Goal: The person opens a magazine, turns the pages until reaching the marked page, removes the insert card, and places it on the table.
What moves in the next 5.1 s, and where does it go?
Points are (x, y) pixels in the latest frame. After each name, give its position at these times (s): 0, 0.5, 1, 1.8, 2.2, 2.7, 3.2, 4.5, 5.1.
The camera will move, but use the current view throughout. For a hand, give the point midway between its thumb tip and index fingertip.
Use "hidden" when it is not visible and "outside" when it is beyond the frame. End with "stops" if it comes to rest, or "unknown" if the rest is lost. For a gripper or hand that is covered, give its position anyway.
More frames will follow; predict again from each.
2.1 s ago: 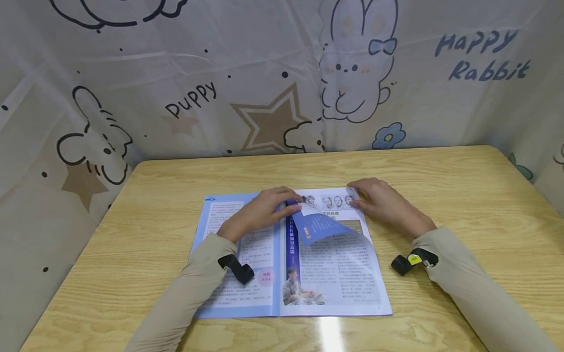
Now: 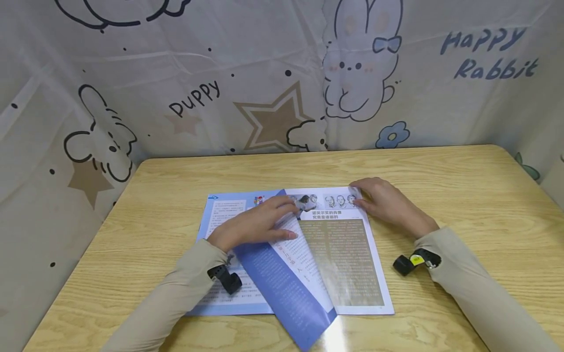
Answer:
left hand: (297, 223) (294, 226) (292, 225) (281, 235) (280, 244) (283, 241) (282, 235) (293, 211) (302, 203)

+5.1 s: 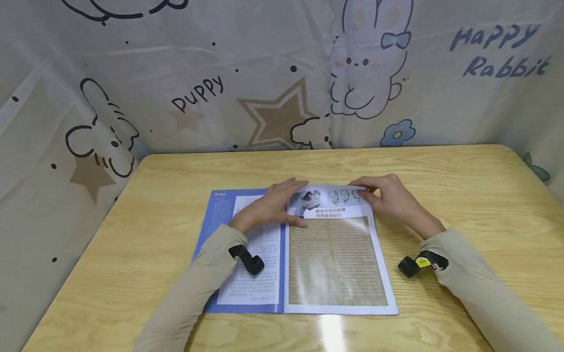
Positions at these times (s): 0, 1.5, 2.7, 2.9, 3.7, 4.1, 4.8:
left hand: (305, 202) (304, 192) (308, 206) (308, 209) (301, 217) (295, 219) (286, 220)

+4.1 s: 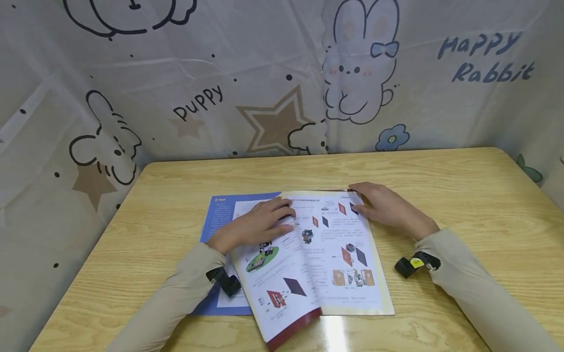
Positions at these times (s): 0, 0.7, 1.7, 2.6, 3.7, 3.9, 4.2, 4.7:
left hand: (293, 220) (284, 222) (306, 203) (317, 198) (312, 202) (310, 205) (306, 206) (306, 209)

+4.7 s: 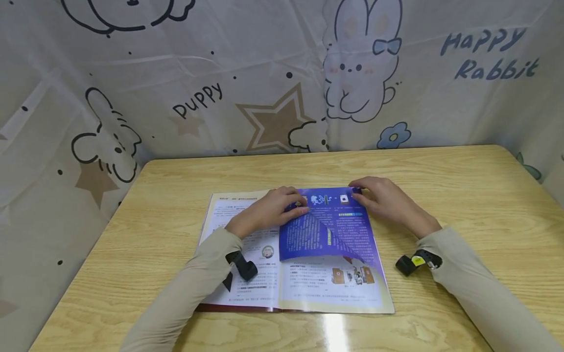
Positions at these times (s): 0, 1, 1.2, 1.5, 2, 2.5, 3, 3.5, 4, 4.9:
left hand: (307, 207) (298, 212) (297, 212) (295, 213) (293, 218) (289, 211) (283, 221) (283, 220) (284, 220) (288, 214)

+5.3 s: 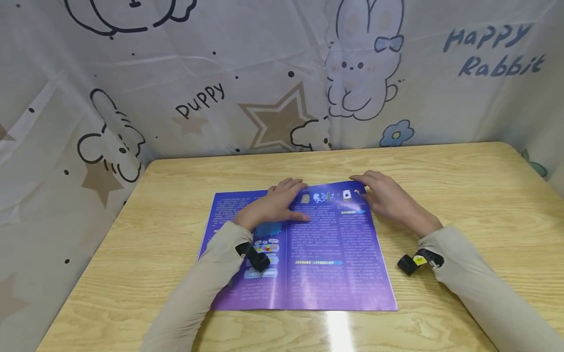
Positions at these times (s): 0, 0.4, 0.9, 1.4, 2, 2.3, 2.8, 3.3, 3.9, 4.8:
left hand: (308, 201) (321, 195) (320, 191) (314, 194) (310, 202) (311, 204) (309, 211) (306, 219) (303, 221) (292, 220)
right hand: (354, 185) (354, 185) (355, 174) (351, 181) (350, 190) (351, 192) stops

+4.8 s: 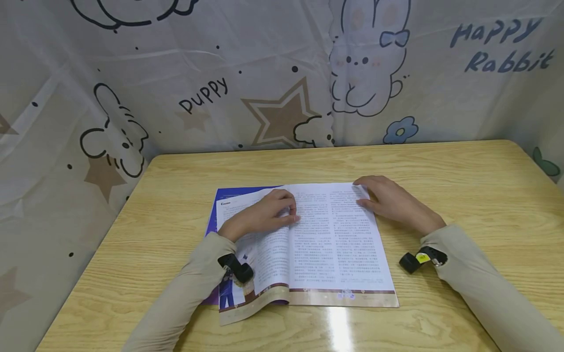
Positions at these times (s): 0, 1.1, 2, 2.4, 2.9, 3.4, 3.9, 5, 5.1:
left hand: (295, 217) (284, 197) (289, 199) (290, 198) (301, 198) (303, 199) stops
right hand: (354, 193) (354, 192) (356, 194) (354, 196) (358, 202) (355, 191) (356, 195) (358, 178) (357, 180)

